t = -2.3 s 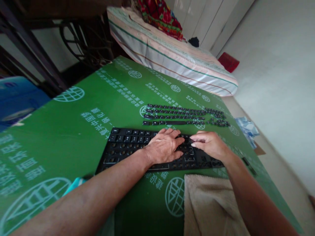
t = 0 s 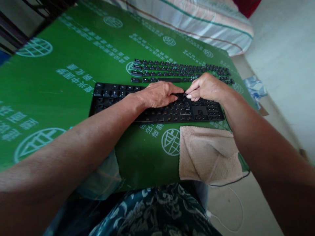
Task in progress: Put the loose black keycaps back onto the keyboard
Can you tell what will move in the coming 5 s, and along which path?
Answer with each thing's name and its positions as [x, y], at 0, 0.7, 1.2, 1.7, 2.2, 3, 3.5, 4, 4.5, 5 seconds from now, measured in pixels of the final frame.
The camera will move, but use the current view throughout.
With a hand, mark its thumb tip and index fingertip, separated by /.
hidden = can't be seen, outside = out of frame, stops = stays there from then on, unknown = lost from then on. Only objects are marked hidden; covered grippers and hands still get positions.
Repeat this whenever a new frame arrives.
left hand: [176, 99]/[184, 95] [181, 93]/[185, 94] [183, 95]/[186, 96] [185, 96]/[185, 97] [184, 98]/[185, 97] stops

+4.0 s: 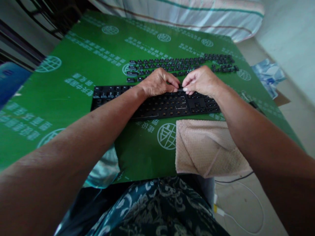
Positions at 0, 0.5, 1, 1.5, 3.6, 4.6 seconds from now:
wide black keycap: [181, 88] [180, 89] [180, 89] [180, 89] [179, 89] [173, 89]
left hand: [177, 92]/[179, 90] [178, 93]/[179, 90] [178, 93]/[178, 91] [178, 93]/[178, 91] [176, 91]/[177, 91] [163, 89]/[167, 92]

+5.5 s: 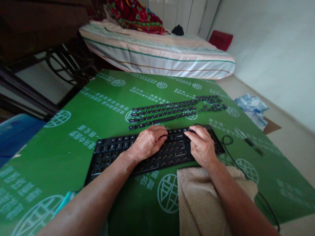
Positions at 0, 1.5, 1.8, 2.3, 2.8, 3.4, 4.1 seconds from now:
left hand: [167, 136]/[169, 137] [176, 150]/[178, 138] [176, 151]/[178, 138] [178, 161]/[176, 137] [176, 173]/[175, 136] [172, 168]/[175, 136] [171, 168]/[174, 136]
right hand: [193, 138]/[182, 134] [202, 133]/[194, 127] [204, 132]/[196, 126] [206, 130]/[198, 125] [205, 130]/[198, 125] [204, 130]/[196, 125] [205, 141]/[201, 141]

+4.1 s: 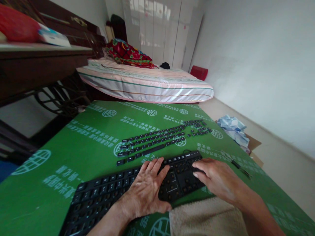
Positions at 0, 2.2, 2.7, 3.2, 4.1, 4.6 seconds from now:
small square black keycap: hidden [182, 121] [174, 142] [175, 168] [170, 188] [170, 192]
right hand: [197, 172]/[194, 172] [185, 121]/[181, 123] [179, 146]/[171, 144] [179, 171]/[170, 162] [174, 194]/[167, 185] [173, 198]/[168, 190]

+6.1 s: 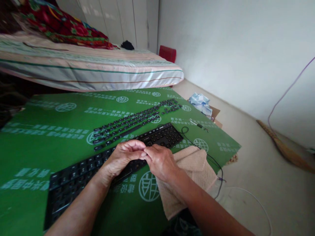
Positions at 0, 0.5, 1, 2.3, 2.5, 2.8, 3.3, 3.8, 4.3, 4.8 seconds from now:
small square black keycap: [144, 153] [146, 151] [145, 152] [153, 155] [158, 153] [161, 151] [160, 145] [153, 138] stops
left hand: [147, 154]/[145, 149] [147, 154]/[146, 148] [145, 154]/[144, 148] [142, 147]/[141, 147] [135, 140]/[135, 141] [138, 145]/[140, 142] [152, 157]/[151, 148] [157, 160]/[154, 157] [158, 159]/[155, 158] [158, 160]/[154, 160]
right hand: [145, 156]/[146, 156] [147, 156]/[145, 154] [145, 155]/[144, 155] [154, 157]/[151, 158] [159, 154]/[156, 154] [162, 152]/[159, 151] [161, 147]/[157, 147] [154, 140]/[153, 143] stops

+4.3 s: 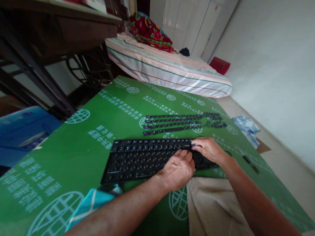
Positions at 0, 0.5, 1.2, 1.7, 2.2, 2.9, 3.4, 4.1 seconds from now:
left hand: [195, 169]/[191, 165] [196, 170]/[190, 168] [196, 170]/[190, 167] [196, 170]/[190, 167] [196, 170]/[190, 168] [197, 168]/[197, 151] [197, 166]/[197, 147] [197, 165]/[197, 147]

